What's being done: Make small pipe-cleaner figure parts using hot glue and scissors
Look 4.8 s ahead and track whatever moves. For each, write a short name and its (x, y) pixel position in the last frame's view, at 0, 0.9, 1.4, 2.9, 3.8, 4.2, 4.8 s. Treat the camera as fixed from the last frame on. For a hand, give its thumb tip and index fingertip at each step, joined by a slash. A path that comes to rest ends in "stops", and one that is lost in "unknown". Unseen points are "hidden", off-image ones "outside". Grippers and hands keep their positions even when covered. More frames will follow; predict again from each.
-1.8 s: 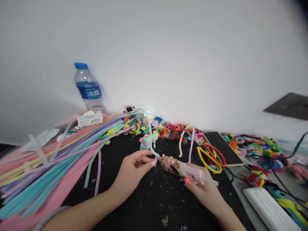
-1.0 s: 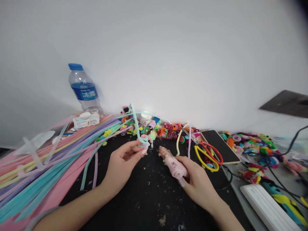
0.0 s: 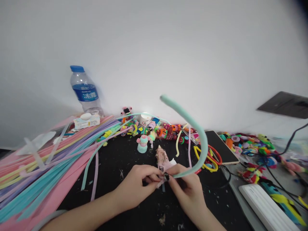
mint pipe cleaner with lilac end piece: (204, 149) (203, 170) (202, 175) (191, 185) (191, 191) (190, 191) (193, 190)
left hand: (161, 182)/(166, 180) (161, 176)/(163, 175) (163, 177)/(164, 179) (161, 173)/(162, 172) (162, 175)/(162, 173) (163, 176)/(162, 174) (163, 178)/(163, 177)
right hand: (169, 176)/(165, 177) (169, 173)/(165, 178) (168, 173)/(165, 179) (167, 175)/(163, 180) (168, 178)/(168, 183) (168, 177)/(167, 185) (167, 178)/(169, 189)

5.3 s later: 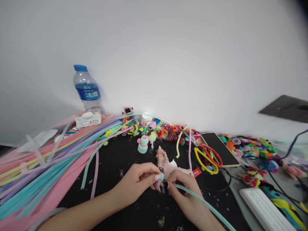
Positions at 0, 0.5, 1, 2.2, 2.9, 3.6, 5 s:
mint pipe cleaner with lilac end piece: (193, 194) (193, 194) (193, 194) (193, 196) (193, 195) (194, 192) (183, 192)
left hand: (162, 176)/(164, 180) (161, 176)/(164, 183) (162, 178)/(163, 183) (163, 179)/(159, 189) (163, 176)/(160, 189) (160, 171)/(159, 186) (153, 170)/(155, 165)
right hand: (166, 180)/(167, 190) (166, 181)/(167, 191) (166, 182)/(167, 190) (165, 186)/(167, 195) (166, 184)/(167, 194) (166, 181)/(168, 192) (206, 143)/(222, 138)

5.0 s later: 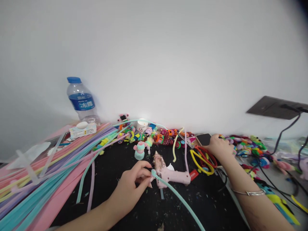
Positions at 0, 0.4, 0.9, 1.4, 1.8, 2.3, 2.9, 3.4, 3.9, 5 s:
left hand: (150, 177)/(152, 171) (151, 177)/(152, 170) (151, 176)/(152, 170) (150, 175)/(151, 170) (151, 175)/(151, 170) (154, 180)/(155, 173) (158, 180)/(160, 179) (159, 181)/(159, 182) (159, 180)/(159, 181) (159, 186)/(159, 184)
right hand: (201, 144)/(215, 139) (206, 142)/(218, 139) (204, 144)/(217, 142) (207, 143)/(216, 139) (181, 168)/(182, 164) (164, 184)/(165, 192) (167, 186)/(168, 196) (166, 189)/(166, 198) (164, 189)/(163, 196) (162, 188)/(161, 197)

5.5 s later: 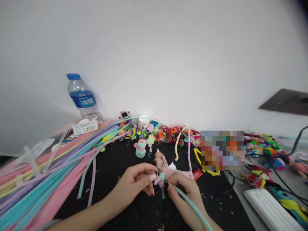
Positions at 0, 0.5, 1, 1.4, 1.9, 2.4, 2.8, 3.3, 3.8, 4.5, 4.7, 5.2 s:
mint pipe cleaner with lilac end piece: (187, 199) (180, 202) (182, 200) (185, 203) (184, 203) (184, 201) (185, 200) (185, 201) (180, 205) (179, 203) (175, 207) (146, 193)
left hand: (157, 176)/(159, 173) (155, 182)/(161, 180) (161, 185)/(160, 182) (163, 191)/(161, 186) (163, 192)/(158, 189) (157, 182)/(162, 176) (157, 182)/(161, 180) (159, 183)/(160, 182) (157, 184)/(163, 186) (156, 184)/(160, 186) (157, 185)/(161, 189) (150, 165)/(151, 164)
right hand: (168, 184)/(167, 194) (165, 188)/(161, 196) (164, 187)/(161, 194) (167, 189)/(169, 200) (165, 188)/(168, 200) (166, 185)/(166, 195) (166, 185)/(165, 192) (166, 186)/(163, 191) (164, 189)/(163, 197) (164, 186)/(159, 192) (164, 189)/(162, 199) (175, 181)/(168, 165)

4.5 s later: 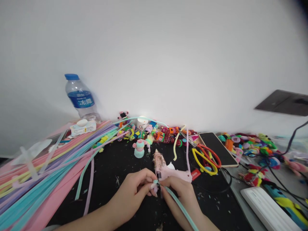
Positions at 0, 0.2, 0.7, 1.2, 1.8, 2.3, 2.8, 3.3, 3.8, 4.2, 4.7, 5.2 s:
mint pipe cleaner with lilac end piece: (178, 202) (173, 207) (144, 193) (157, 208) (195, 201) (183, 201) (186, 198) (178, 205) (181, 202) (178, 204) (182, 201) (182, 205)
left hand: (155, 184)/(159, 186) (155, 184)/(160, 189) (148, 165)/(150, 164) (155, 184)/(160, 185) (160, 193)/(159, 193) (160, 183)/(157, 186) (156, 176)/(157, 177) (156, 184)/(161, 182) (160, 185)/(160, 180) (157, 179)/(157, 183) (158, 178)/(157, 183) (157, 179)/(154, 192)
right hand: (162, 186)/(158, 192) (162, 189)/(160, 199) (174, 180)/(167, 165) (159, 197)/(155, 186) (165, 184)/(166, 197) (167, 185)/(163, 194) (167, 184)/(164, 195) (165, 186)/(159, 193) (165, 183)/(163, 193) (164, 186)/(157, 194) (163, 184)/(159, 197) (161, 190)/(158, 203)

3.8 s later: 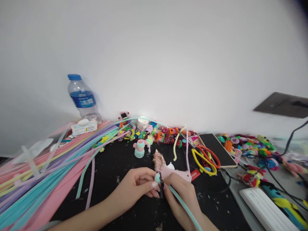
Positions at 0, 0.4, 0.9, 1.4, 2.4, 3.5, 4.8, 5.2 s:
mint pipe cleaner with lilac end piece: (181, 201) (177, 203) (182, 200) (181, 203) (174, 214) (181, 203) (176, 209) (184, 201)
left hand: (160, 185)/(160, 179) (158, 178)/(157, 182) (158, 177)/(157, 183) (157, 178)/(154, 191) (156, 179)/(143, 197) (157, 185)/(150, 204) (159, 182)/(149, 202) (157, 189)/(149, 208)
right hand: (166, 183)/(163, 193) (164, 185)/(158, 193) (163, 183)/(159, 196) (161, 189)/(158, 202) (159, 192)/(155, 197) (160, 189)/(158, 203) (163, 192)/(154, 193) (161, 189)/(160, 201)

